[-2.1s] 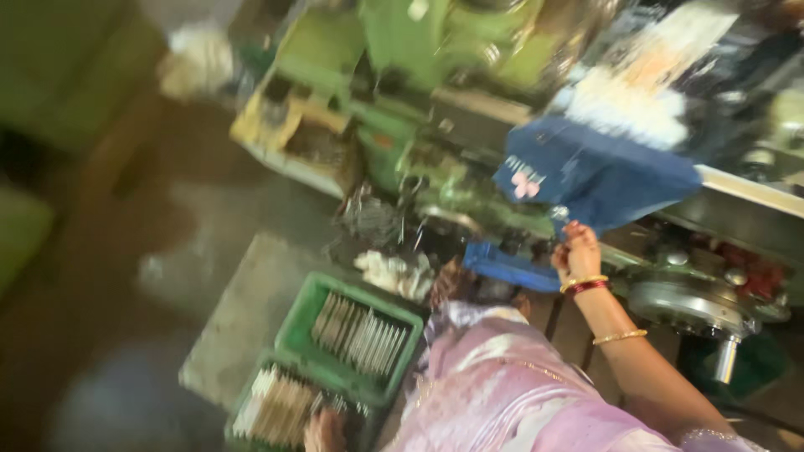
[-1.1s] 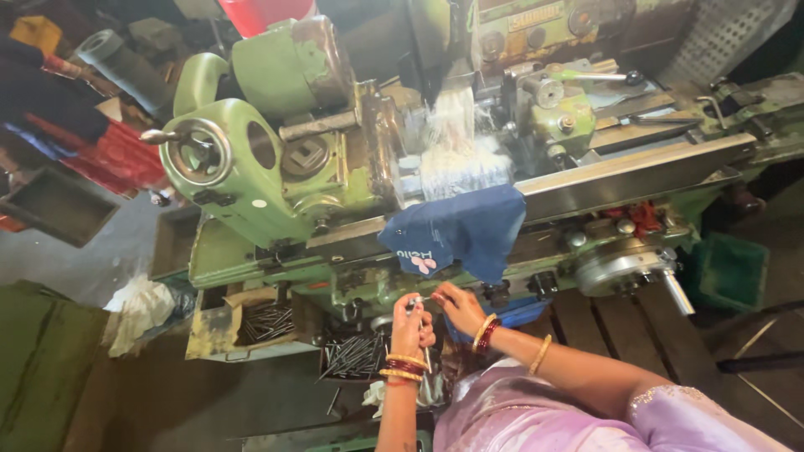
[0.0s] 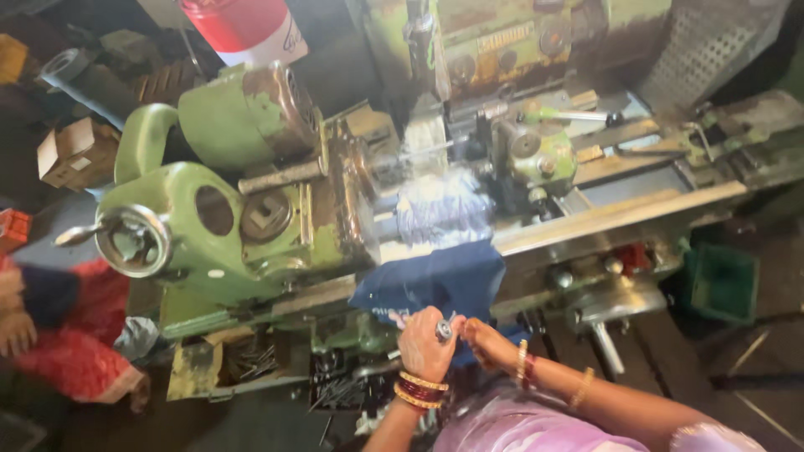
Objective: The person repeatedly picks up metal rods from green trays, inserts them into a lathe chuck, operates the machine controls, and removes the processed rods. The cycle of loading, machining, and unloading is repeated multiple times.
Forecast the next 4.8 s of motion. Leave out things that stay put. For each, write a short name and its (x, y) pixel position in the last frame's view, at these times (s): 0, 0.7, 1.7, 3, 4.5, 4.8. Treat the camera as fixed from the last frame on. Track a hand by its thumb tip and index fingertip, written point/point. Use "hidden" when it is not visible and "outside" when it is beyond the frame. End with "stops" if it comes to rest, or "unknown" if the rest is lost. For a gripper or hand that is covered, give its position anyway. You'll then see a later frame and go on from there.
metal ring clamp with screw (lathe dog): (445, 330) hidden (418, 145) (410, 160) (407, 152) (407, 152)
steel rod: (442, 333) hidden (418, 160) (436, 167) (430, 148) (430, 148)
steel rod: (431, 149) (431, 149) (440, 145) (441, 175) hidden hidden
left hand: (462, 315)/(441, 327) (431, 134)/(438, 139) (424, 134)/(427, 140) (414, 147)/(421, 157) (460, 149)/(447, 158) (476, 160)/(446, 143)
right hand: (460, 325)/(470, 341) (606, 96)/(604, 97) (613, 112)/(611, 106) (611, 104)/(613, 102) (802, 132)/(801, 117) (663, 237)/(664, 237)

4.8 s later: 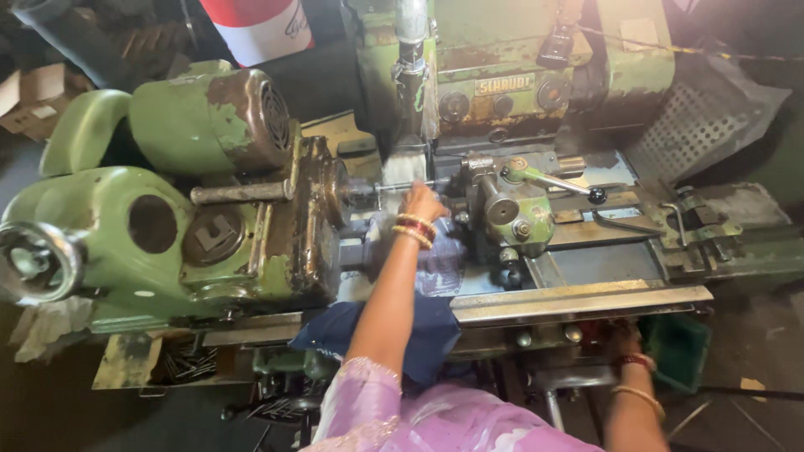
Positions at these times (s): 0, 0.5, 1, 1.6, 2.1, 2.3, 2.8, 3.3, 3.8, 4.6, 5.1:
metal ring clamp with screw (lathe dog): hidden (194, 403) outside outside (356, 390) (404, 378) (421, 367) (416, 371) (415, 376) (415, 378) (410, 370)
left hand: (447, 211)/(420, 187) (189, 400)/(196, 395) outside/(286, 451) outside outside outside outside outside outside outside outside
right hand: (618, 319)/(620, 317) (472, 391)/(460, 384) (305, 442)/(296, 445) outside (372, 382)/(375, 381) (417, 373)/(422, 377) (434, 359)/(441, 370) (431, 373)/(434, 369) (430, 371)/(435, 377) (430, 373)/(438, 377) (424, 365)/(430, 370)

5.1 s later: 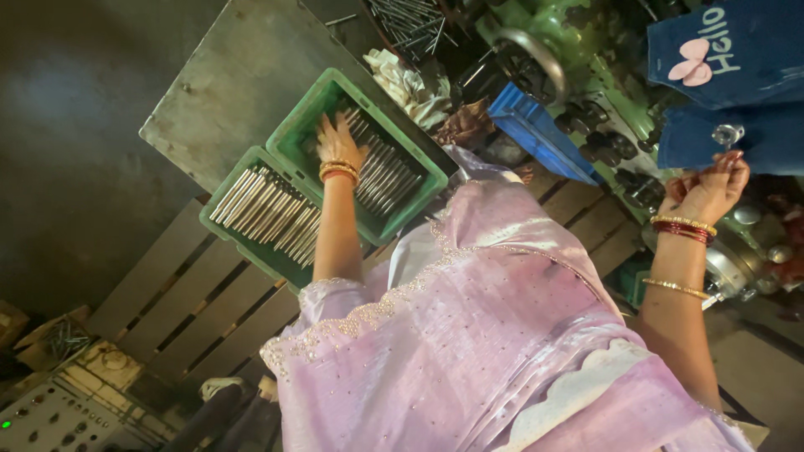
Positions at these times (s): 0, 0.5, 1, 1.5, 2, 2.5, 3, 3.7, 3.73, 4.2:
metal ring clamp with screw (lathe dog): (727, 136) (737, 140) (743, 151) (732, 151) (731, 154) (716, 139) (652, 72) (571, 76) (572, 75) (589, 81)
steel rod: hidden hidden hidden hidden hidden hidden hidden (509, 94) (525, 92) (552, 132)
left hand: (366, 147)/(340, 115) (378, 143)/(345, 120) (376, 150)/(359, 134) (402, 169)/(404, 155) (409, 182)/(410, 172) (322, 171)/(326, 156) (314, 225)/(304, 216) (510, 112)/(523, 77) (525, 110)/(537, 72) (595, 104)/(603, 73)
right hand: (741, 146)/(729, 155) (748, 152)/(744, 158) (755, 163)/(741, 171) (740, 165)/(730, 169) (748, 166)/(729, 173) (730, 146)/(713, 156) (668, 85)/(658, 91) (591, 89)/(571, 103) (592, 90)/(572, 104) (615, 102)/(604, 107)

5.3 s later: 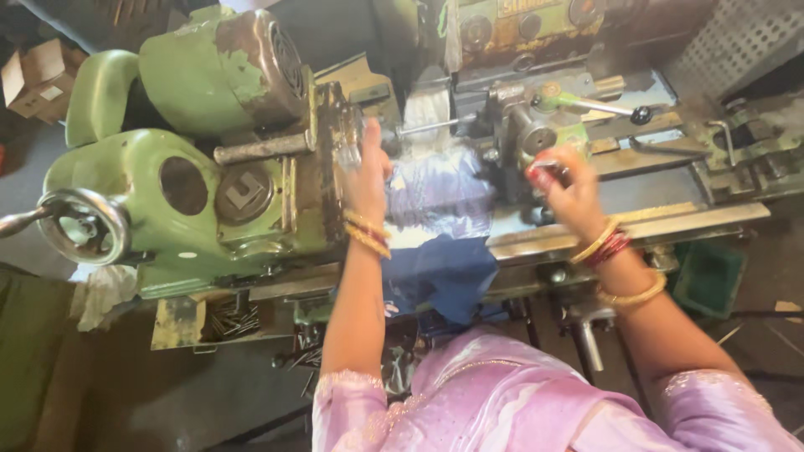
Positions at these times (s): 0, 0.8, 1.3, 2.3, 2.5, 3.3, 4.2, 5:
metal ring clamp with screw (lathe dog): (398, 133) (409, 122) hidden hidden hidden (243, 333) (362, 415) (410, 307)
steel rod: (427, 127) (447, 121) (447, 149) (440, 138) (413, 168) (252, 347) hidden outside
left hand: (377, 132)/(382, 161) (410, 107)/(414, 111) (411, 114)/(418, 120) (403, 108)/(411, 109) (422, 103)/(432, 112) (249, 329)/(245, 316) (364, 418)/(353, 405) outside
right hand: (535, 174)/(541, 163) (631, 105)/(628, 102) (632, 102)/(629, 97) (697, 101)/(695, 78) outside (528, 313)/(519, 306) (367, 406)/(377, 417) (423, 314)/(418, 313)

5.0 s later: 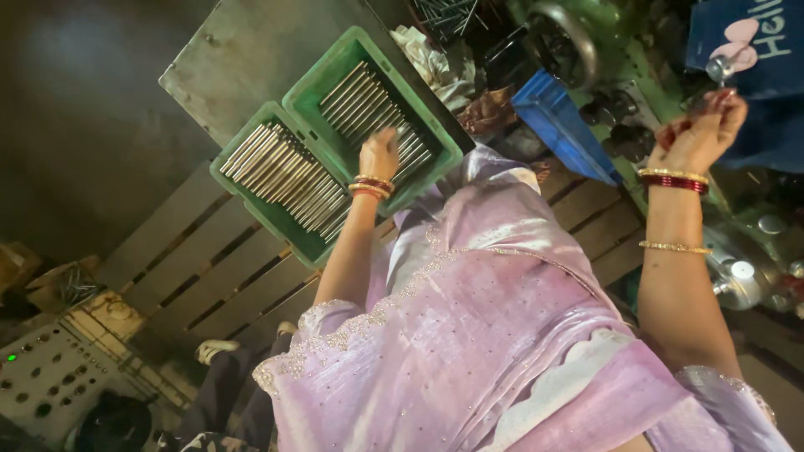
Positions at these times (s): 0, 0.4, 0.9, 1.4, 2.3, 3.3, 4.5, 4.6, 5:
metal ring clamp with screw (lathe dog): (719, 69) (713, 77) (691, 72) (684, 86) (664, 111) (668, 128) (673, 133) (677, 136) (574, 95)
steel rod: hidden hidden hidden hidden (410, 119) (404, 152) (387, 139) (374, 116) (485, 99)
left hand: (395, 134)/(399, 130) (393, 160)/(401, 158) (345, 213)/(355, 206) (354, 213)/(362, 207) (422, 129)/(418, 117) (402, 167)/(399, 162) (382, 136)/(379, 139) (382, 121)/(369, 125) (492, 110)/(499, 74)
right hand: (719, 94)/(728, 87) (730, 89)/(722, 101) (698, 84)/(695, 89) (688, 99)/(684, 105) (675, 122)/(658, 132) (680, 135)/(662, 145) (687, 145)/(671, 152) (689, 145)/(672, 154) (590, 105)/(581, 115)

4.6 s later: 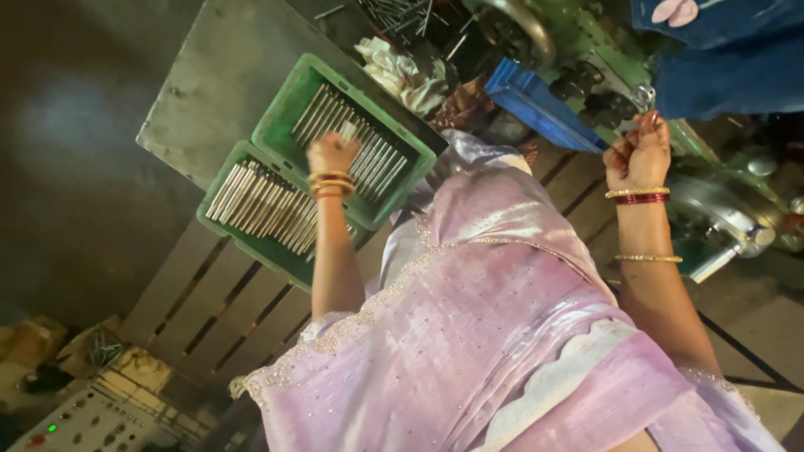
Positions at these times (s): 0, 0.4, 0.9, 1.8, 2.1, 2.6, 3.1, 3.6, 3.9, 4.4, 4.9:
metal ring clamp with screw (lathe dog): (643, 95) (533, 76) (509, 64) outside outside outside outside outside outside outside outside
steel rod: (347, 133) (446, 97) (484, 116) outside outside outside outside outside outside outside outside
left hand: (356, 137)/(344, 143) (454, 107)/(454, 70) (505, 79)/(511, 51) outside outside outside outside outside outside outside outside
right hand: (657, 103)/(643, 114) (549, 82)/(544, 94) (526, 75)/(521, 79) outside/(766, 62) outside outside outside outside outside outside outside

